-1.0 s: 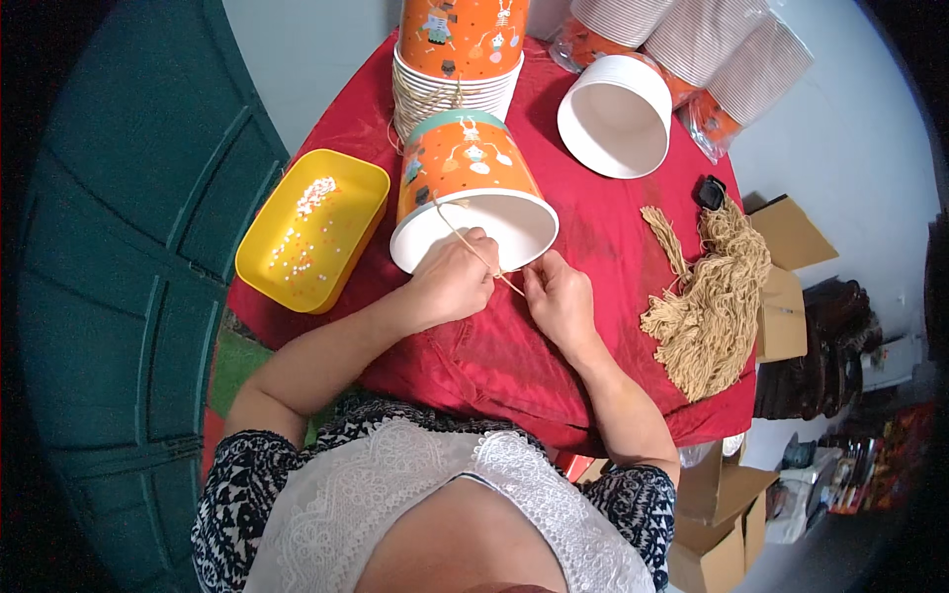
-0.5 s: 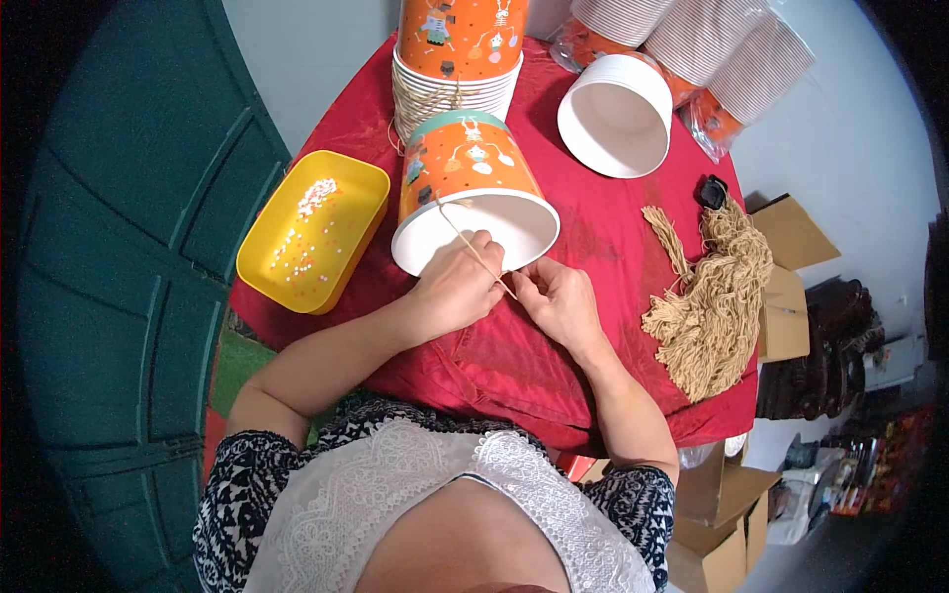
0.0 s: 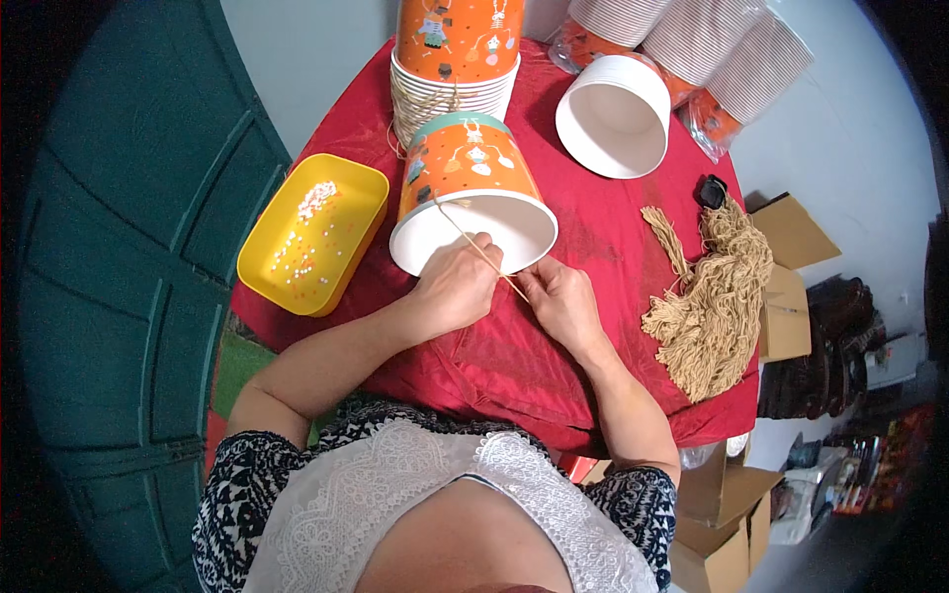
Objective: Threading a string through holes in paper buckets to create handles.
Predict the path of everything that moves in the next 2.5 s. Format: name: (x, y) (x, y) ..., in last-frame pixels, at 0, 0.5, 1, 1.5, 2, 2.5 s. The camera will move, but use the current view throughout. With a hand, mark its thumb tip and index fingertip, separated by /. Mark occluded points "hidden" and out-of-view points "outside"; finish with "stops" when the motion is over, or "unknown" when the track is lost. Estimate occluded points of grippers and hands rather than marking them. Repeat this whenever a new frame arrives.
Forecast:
orange paper bucket with string handle: (469, 191) (468, 189) (475, 188) (536, 144) (519, 209) (317, 69)
tan string handle: (479, 252) (479, 247) (488, 250) (510, 262) (521, 322) (317, 211)
left hand: (488, 275)/(487, 270) (489, 272)/(486, 270) (484, 274)/(486, 267) (441, 195)/(418, 167) (445, 152)/(441, 140) (216, 80)/(204, 75)
right hand: (524, 275)/(524, 273) (528, 271)/(529, 267) (528, 257)/(525, 261) (586, 229)/(580, 233) (582, 236)/(580, 224) (536, 247)/(533, 222)

